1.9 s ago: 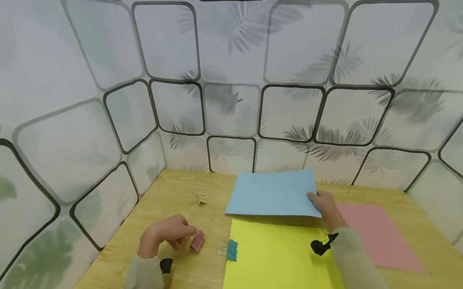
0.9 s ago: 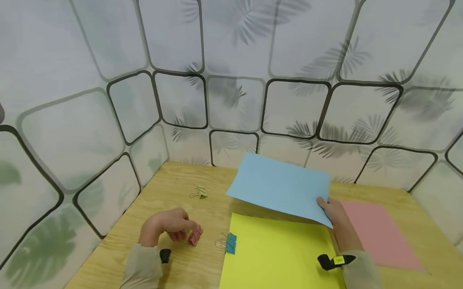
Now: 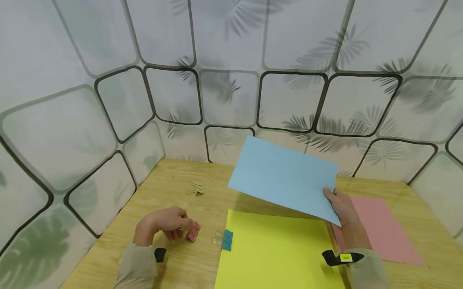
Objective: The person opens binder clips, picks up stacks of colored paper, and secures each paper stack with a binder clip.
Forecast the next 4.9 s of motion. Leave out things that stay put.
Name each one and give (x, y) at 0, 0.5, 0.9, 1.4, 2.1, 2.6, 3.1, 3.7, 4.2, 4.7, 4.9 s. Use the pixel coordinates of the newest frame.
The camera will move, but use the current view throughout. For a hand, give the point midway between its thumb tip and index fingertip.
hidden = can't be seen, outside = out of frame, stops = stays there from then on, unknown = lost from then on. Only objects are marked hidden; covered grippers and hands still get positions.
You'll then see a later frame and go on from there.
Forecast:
blue paper stack: (285, 178) (287, 179) (290, 179) (290, 181) (291, 180) (290, 181) (286, 183) (281, 189) (275, 197) stops
pink binder clip: (193, 232) (193, 230) (193, 231) (196, 207) (192, 188) (193, 186) (200, 187) (206, 187) (211, 190) (215, 195) (215, 194)
left hand: (191, 226) (190, 225) (189, 228) (191, 202) (183, 187) (185, 186) (191, 186) (199, 187) (204, 190) (207, 193) (207, 193)
right hand: (326, 186) (326, 187) (328, 186) (329, 185) (331, 184) (332, 183) (327, 183) (321, 182) (316, 183) stops

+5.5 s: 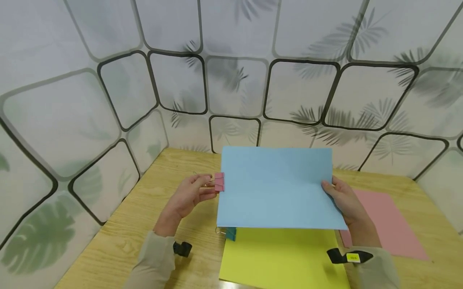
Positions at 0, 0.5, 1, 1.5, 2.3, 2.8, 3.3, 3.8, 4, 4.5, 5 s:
blue paper stack: (279, 187) (278, 182) (279, 177) (286, 178) (286, 178) (286, 176) (287, 175) (287, 174) (286, 174) (284, 173) (279, 173)
pink binder clip: (219, 182) (216, 175) (219, 164) (222, 168) (227, 169) (228, 168) (228, 169) (228, 169) (229, 169) (235, 168) (236, 168)
left hand: (211, 177) (210, 172) (212, 163) (214, 166) (217, 167) (220, 168) (218, 169) (219, 167) (221, 166) (227, 167) (229, 166)
right hand: (322, 175) (323, 170) (325, 170) (332, 170) (332, 170) (331, 171) (331, 173) (334, 172) (333, 173) (330, 174) (322, 177)

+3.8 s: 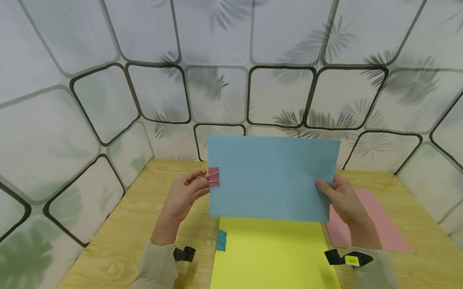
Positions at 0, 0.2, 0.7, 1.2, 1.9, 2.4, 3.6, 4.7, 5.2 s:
blue paper stack: (271, 178) (271, 178) (269, 177) (265, 177) (266, 182) (266, 182) (266, 187) stops
pink binder clip: (213, 177) (215, 177) (221, 175) (222, 174) (226, 177) (228, 179) stops
left hand: (205, 175) (207, 174) (213, 174) (215, 173) (219, 177) (221, 180) (224, 182) (216, 184) (219, 185)
right hand: (316, 173) (316, 174) (314, 175) (307, 178) (306, 187) stops

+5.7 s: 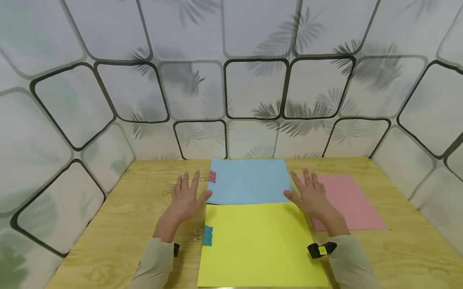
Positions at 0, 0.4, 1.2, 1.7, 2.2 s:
left hand: (204, 181) (201, 181) (187, 178) (181, 180) (176, 182)
right hand: (288, 181) (307, 176) (341, 182) (335, 191) (342, 194)

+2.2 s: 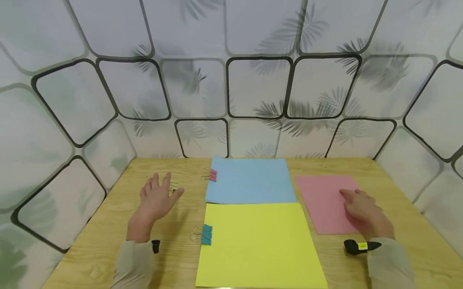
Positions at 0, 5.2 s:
left hand: (176, 180) (169, 187)
right hand: (344, 195) (374, 196)

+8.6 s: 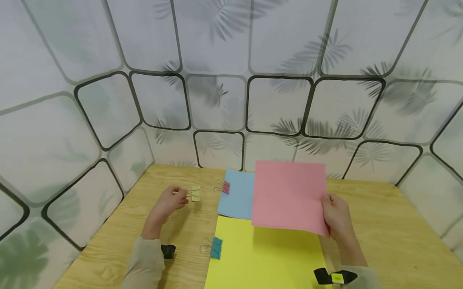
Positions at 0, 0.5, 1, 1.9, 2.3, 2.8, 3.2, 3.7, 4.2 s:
pink paper stack: (290, 197) (288, 197) (287, 197) (280, 198) (278, 197) (273, 197) (272, 199) stops
yellow binder clip: (195, 193) (194, 181) (203, 182) (218, 186) (222, 189) (227, 192) stops
left hand: (186, 191) (189, 185) (197, 184) (210, 186) (214, 188) (218, 189) stops
right hand: (323, 197) (321, 196) (319, 195) (312, 194) (310, 194) (305, 195) (303, 195) stops

